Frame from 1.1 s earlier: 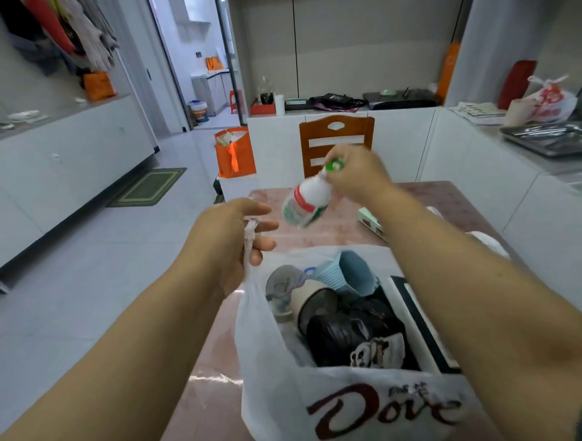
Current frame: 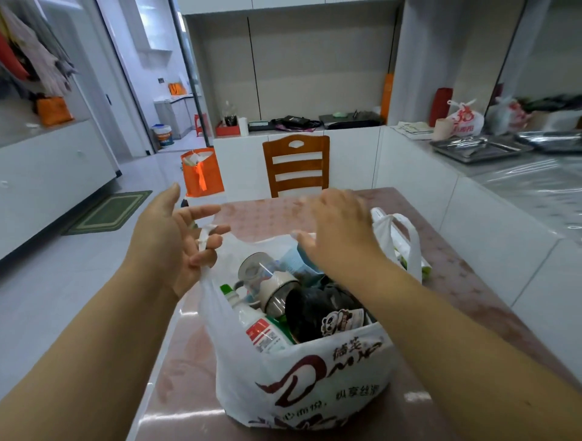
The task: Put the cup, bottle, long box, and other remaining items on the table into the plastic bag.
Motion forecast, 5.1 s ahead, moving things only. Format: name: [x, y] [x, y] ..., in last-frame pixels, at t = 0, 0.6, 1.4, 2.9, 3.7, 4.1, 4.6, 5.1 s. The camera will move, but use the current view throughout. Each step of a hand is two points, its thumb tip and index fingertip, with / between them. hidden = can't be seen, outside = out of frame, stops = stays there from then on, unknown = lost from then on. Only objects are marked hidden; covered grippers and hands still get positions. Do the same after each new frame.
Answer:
white Dove plastic bag: [305, 359] [318, 316] [331, 298] [331, 298] [331, 298] [325, 314] [322, 308] [328, 282]
long light green box: [414, 261] [414, 261] [414, 261] [336, 204] [332, 103] [315, 175] [323, 245] [325, 214]
white plastic wrap roll: hidden hidden [382, 208] [343, 203] [333, 182] [323, 158] [307, 224] [324, 200]
left hand: [180, 185]/[222, 211] [200, 123]/[241, 152] [292, 153]/[291, 178] [303, 198]/[305, 211] [279, 159]/[273, 180] [249, 201]/[257, 204] [241, 179]/[253, 189] [257, 148]/[260, 156]
right hand: [294, 228]/[305, 203] [409, 164]/[414, 137] [370, 182]/[379, 195] [344, 230]/[354, 199] [324, 130]/[321, 105] [319, 211]/[307, 139] [323, 229]/[322, 188] [415, 146]/[415, 123]

